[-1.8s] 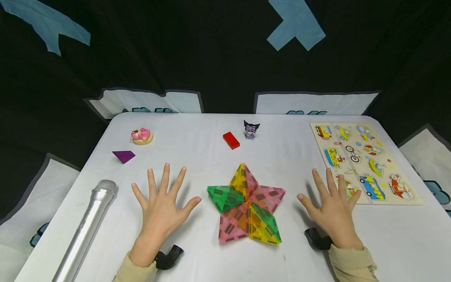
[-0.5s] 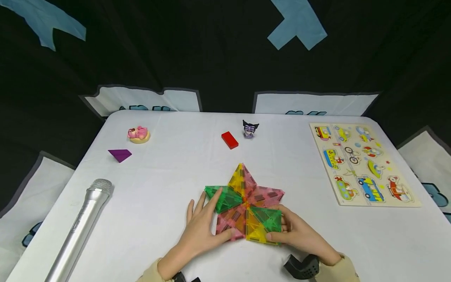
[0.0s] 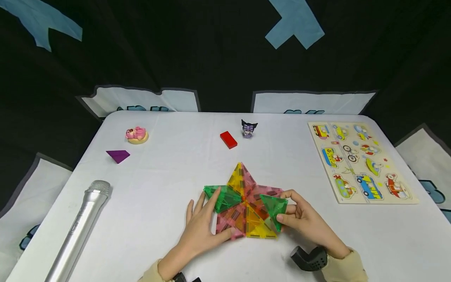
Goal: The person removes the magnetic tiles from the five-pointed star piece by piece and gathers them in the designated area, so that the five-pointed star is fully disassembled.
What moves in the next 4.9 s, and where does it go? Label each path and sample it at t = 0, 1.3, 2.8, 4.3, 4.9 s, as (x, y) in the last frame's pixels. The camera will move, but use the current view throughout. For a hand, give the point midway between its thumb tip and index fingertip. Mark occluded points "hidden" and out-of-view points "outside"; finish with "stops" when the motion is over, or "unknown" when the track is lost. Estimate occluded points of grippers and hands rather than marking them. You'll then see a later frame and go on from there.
green triangular magnetic tile: (274, 209) (280, 171) stops
yellow triangular magnetic tile: (256, 226) (257, 225) (302, 172) stops
orange triangular magnetic tile: hidden hidden (254, 219) (252, 220) (280, 217)
right hand: (273, 204) (255, 229) (298, 173) (247, 212) (281, 207)

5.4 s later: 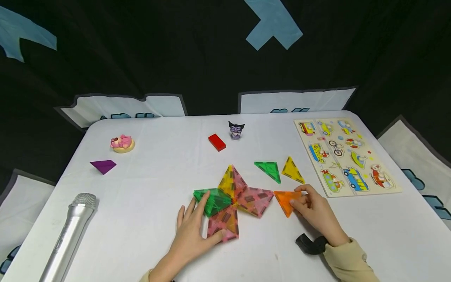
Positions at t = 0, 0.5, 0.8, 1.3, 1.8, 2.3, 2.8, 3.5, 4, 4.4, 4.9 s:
pink triangular magnetic tile: (226, 222) (226, 222) (226, 222) (231, 233) (313, 218) (304, 213) stops
pink triangular magnetic tile: hidden hidden hidden hidden (216, 223) (218, 227) (219, 230) (219, 230) (217, 237) (273, 218) (333, 222)
left hand: (213, 209) (213, 209) (213, 208) (213, 207) (212, 207) (210, 205) (201, 199) stops
right hand: (286, 196) (256, 207) (227, 220) (238, 217) (307, 197) (300, 194) (223, 227) (216, 225) (215, 233) (273, 214) (329, 214)

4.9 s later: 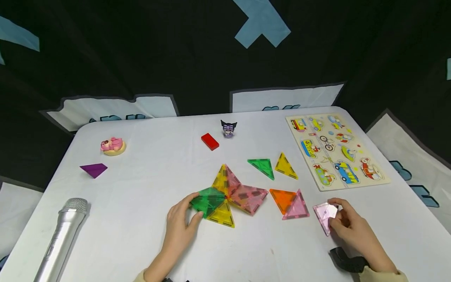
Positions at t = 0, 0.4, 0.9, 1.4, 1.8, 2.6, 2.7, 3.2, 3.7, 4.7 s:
yellow triangular magnetic tile: (223, 215) (223, 215) (219, 219) (229, 209) (337, 202) (345, 213) (346, 214) (351, 221) stops
green triangular magnetic tile: (206, 204) (206, 204) (206, 204) (206, 204) (206, 204) (206, 205) (206, 205) (206, 208) (203, 220) (191, 176)
right hand: (322, 208) (279, 209) (216, 224) (232, 214) (333, 203) unknown

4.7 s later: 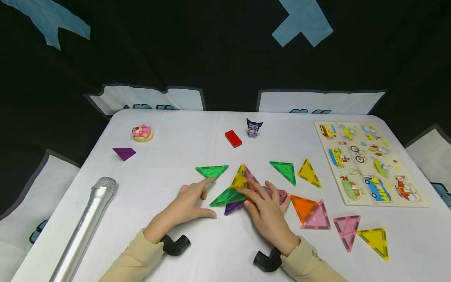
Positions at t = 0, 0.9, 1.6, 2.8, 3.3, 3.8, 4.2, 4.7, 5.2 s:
green triangular magnetic tile: (228, 197) (228, 195) (204, 178) (186, 185) stops
purple triangular magnetic tile: (233, 208) (233, 208) (233, 208) (230, 200) (180, 161) (171, 167) stops
yellow triangular magnetic tile: (240, 179) (240, 179) (240, 179) (240, 179) (240, 179) (240, 179) (240, 179) (238, 186) (236, 188)
left hand: (210, 192) (213, 194) (189, 181) (224, 202) (172, 167) (169, 169) (229, 179) (230, 177) (225, 184)

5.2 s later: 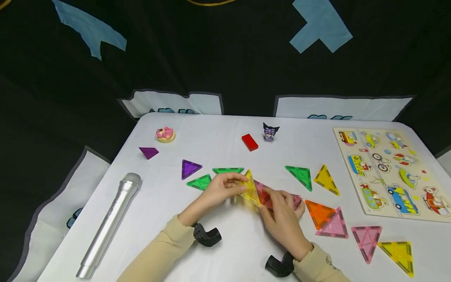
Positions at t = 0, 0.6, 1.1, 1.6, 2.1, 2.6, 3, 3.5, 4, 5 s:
yellow triangular magnetic tile: (250, 189) (171, 201) stops
pink triangular magnetic tile: (261, 189) (261, 189) (261, 189) (261, 193) (262, 189) (262, 184) (266, 181) stops
orange triangular magnetic tile: hidden (256, 197) (256, 199) (258, 205) (261, 209) (256, 210) (257, 210) (257, 211) (257, 205) (205, 210)
pair of pink triangular magnetic tiles: (295, 201) (293, 201) (293, 205) (279, 212) (279, 214) (277, 214) (277, 214) (276, 216) (277, 215) (272, 213)
left hand: (240, 184) (166, 193) (227, 192) (251, 197) (257, 196) (251, 184) (252, 177) (250, 206) (245, 204) (244, 213)
right hand: (255, 197) (255, 197) (256, 206) (258, 207) (262, 207) (259, 208) stops

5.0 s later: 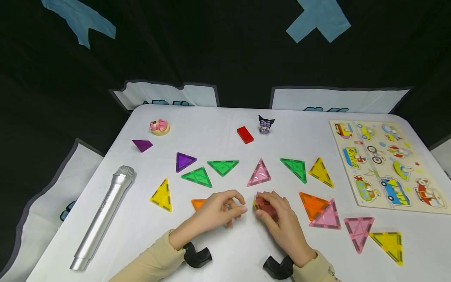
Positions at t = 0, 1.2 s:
yellow triangular magnetic tile: (256, 205) (244, 214)
left hand: (238, 206) (229, 218)

